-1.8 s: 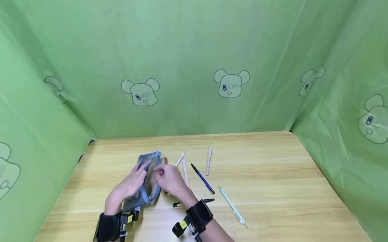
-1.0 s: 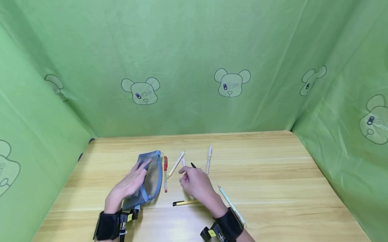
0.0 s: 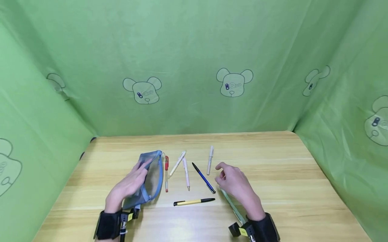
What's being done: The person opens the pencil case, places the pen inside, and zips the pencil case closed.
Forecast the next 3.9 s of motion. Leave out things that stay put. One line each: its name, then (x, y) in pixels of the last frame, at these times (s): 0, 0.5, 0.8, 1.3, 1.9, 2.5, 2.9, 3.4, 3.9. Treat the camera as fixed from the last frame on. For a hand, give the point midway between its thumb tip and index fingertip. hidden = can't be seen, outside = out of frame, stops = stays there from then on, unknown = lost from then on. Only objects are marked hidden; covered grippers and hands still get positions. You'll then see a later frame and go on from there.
mint green pen: (232, 205) (232, 205) (233, 205) (233, 205) (234, 199) (224, 187) (217, 183) (208, 178) (194, 179)
right hand: (217, 174) (228, 191) (229, 198) (230, 198) (230, 192) (220, 179) (214, 176) (207, 173) (192, 171)

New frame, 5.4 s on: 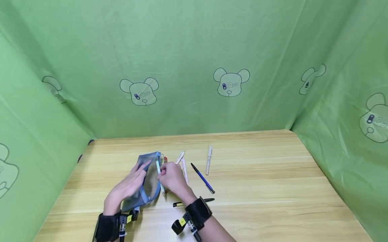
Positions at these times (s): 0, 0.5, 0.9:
mint green pen: (161, 178) (146, 180) (146, 180)

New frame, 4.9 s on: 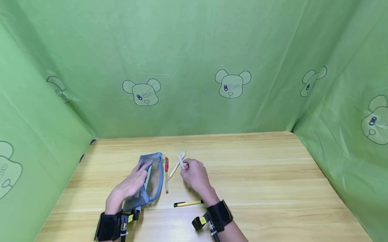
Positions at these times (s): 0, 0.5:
grey-white capped pen: (184, 168) (170, 172)
right hand: (184, 165) (172, 171)

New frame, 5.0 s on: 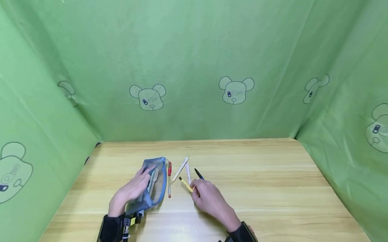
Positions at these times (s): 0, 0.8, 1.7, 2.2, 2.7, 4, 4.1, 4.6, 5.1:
yellow and black pen: (192, 192) (179, 182) (163, 182) (157, 183) stops
right hand: (194, 190) (181, 179) (166, 179) (164, 179) (177, 175) (205, 176) (205, 178) (208, 182) (204, 179)

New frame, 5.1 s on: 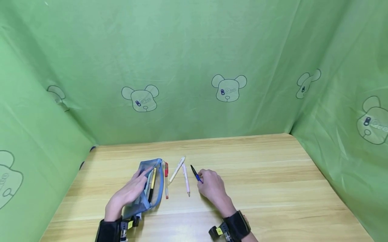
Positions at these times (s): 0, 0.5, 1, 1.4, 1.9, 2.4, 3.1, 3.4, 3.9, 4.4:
blue and black pen: (200, 181) (187, 182) (175, 183) (168, 183) (160, 182) (148, 188) stops
right hand: (200, 179) (188, 180) (177, 182) (170, 182) (161, 180) (155, 179) (170, 174) (179, 169) (187, 171) (188, 174)

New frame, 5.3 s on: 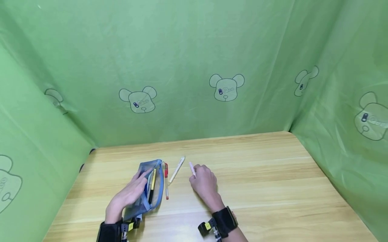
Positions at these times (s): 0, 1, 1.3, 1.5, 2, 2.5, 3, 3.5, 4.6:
pale pink pen: (195, 175) (176, 181) (168, 181) (165, 181) (158, 183) (150, 191) stops
right hand: (195, 173) (178, 179) (170, 180) (167, 181) (160, 181) (157, 180) (168, 177) (182, 165) (177, 170)

